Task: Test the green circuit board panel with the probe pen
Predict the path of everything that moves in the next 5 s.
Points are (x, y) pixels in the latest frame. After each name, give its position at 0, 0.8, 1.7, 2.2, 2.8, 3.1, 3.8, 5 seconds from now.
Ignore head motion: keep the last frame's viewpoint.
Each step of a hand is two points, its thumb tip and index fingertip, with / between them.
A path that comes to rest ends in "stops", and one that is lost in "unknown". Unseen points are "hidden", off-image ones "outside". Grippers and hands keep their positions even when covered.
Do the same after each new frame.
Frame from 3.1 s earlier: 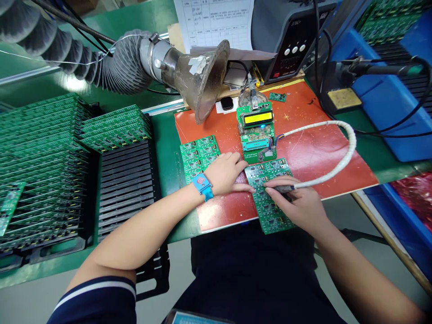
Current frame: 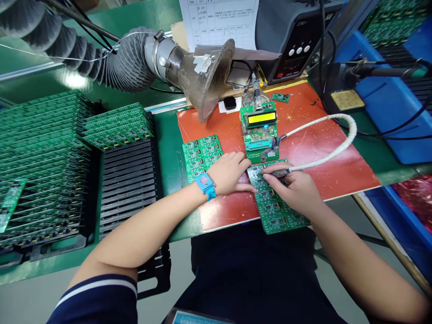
probe pen with white cable: (280, 173) (281, 173) (281, 173) (281, 173) (281, 173) (282, 174) (277, 157) (275, 160)
right hand: (267, 175)/(265, 174) (268, 174)/(266, 175) (268, 174)/(266, 175) (267, 174)/(265, 175) (267, 174)/(266, 176) (267, 174)/(266, 175) (263, 160)/(262, 161) (262, 163)/(260, 163)

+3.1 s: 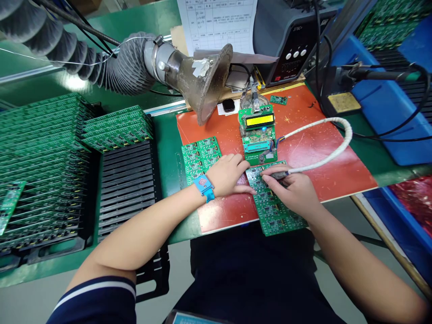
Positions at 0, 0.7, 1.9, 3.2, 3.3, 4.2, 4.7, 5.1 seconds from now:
probe pen with white cable: (279, 176) (275, 159) (273, 162) (273, 162) (273, 162) (273, 161) (281, 160) (307, 151)
green circuit board panel: (275, 199) (275, 199) (275, 199) (275, 199) (275, 199) (275, 199) (278, 198) (252, 183)
left hand: (258, 194)/(246, 168) (258, 197)/(247, 169) (258, 196)/(246, 169) (258, 194)/(246, 169) (258, 194)/(246, 168) (259, 195)/(246, 168) (263, 193)/(250, 171) (232, 150)/(229, 151)
right hand: (265, 175)/(264, 177) (261, 162)/(260, 163) (260, 165)/(258, 164) (260, 165)/(259, 164) (260, 164)/(258, 164) (260, 164)/(259, 165) (267, 163)/(264, 162) (308, 145)/(309, 134)

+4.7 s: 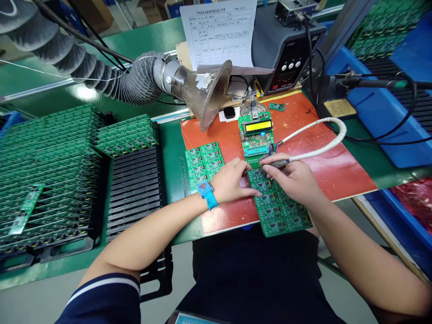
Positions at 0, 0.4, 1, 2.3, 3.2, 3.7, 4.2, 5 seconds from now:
probe pen with white cable: (279, 163) (304, 154) (294, 159) (292, 161) (292, 161) (292, 162) (292, 162) (301, 163)
green circuit board panel: (277, 199) (251, 184) (203, 169) (208, 170) stops
left hand: (264, 195)/(250, 173) (233, 154)/(230, 155) (184, 143)/(187, 143) (201, 153)/(196, 151) (263, 207)/(270, 181) (271, 243)/(286, 215) (276, 243)/(284, 221) (268, 226)/(276, 203)
right hand: (266, 166)/(263, 165) (304, 148)/(305, 139) (281, 161)/(283, 158) (279, 164)/(278, 162) (281, 163)/(280, 163) (281, 163)/(280, 163) (281, 163)/(279, 162) (285, 164)/(284, 163)

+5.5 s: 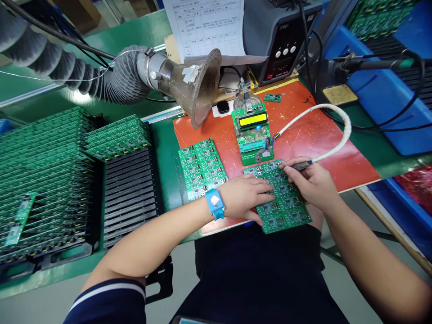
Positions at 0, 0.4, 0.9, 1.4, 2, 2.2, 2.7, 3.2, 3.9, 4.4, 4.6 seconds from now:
probe pen with white cable: (301, 166) (295, 166) (295, 167) (298, 166) (297, 165) (297, 166) (298, 166) (297, 166) (298, 165) (302, 166) (309, 171)

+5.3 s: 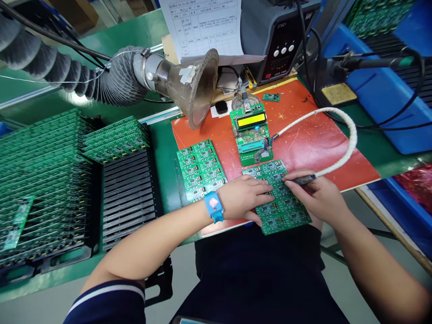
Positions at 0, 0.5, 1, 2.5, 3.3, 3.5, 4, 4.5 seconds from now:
probe pen with white cable: (304, 179) (304, 179) (304, 178) (303, 178) (305, 180) (309, 184) (314, 193) (310, 194)
right hand: (288, 182)/(286, 179) (287, 182)/(284, 180) (288, 181)/(285, 181) (288, 181)/(285, 180) (290, 183)/(286, 181) (293, 187)/(290, 182) (297, 195)/(293, 193) (294, 198)/(291, 195)

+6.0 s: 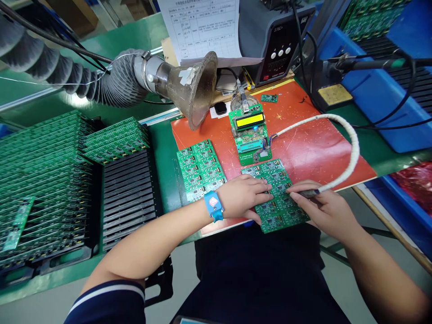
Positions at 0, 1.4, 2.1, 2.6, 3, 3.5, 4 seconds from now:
probe pen with white cable: (307, 193) (308, 193) (322, 201) (319, 206) (314, 209) stops
right hand: (294, 196)/(289, 194) (292, 195)/(289, 194) (304, 204)/(299, 200) (302, 209)/(298, 206) (298, 211)/(294, 208) stops

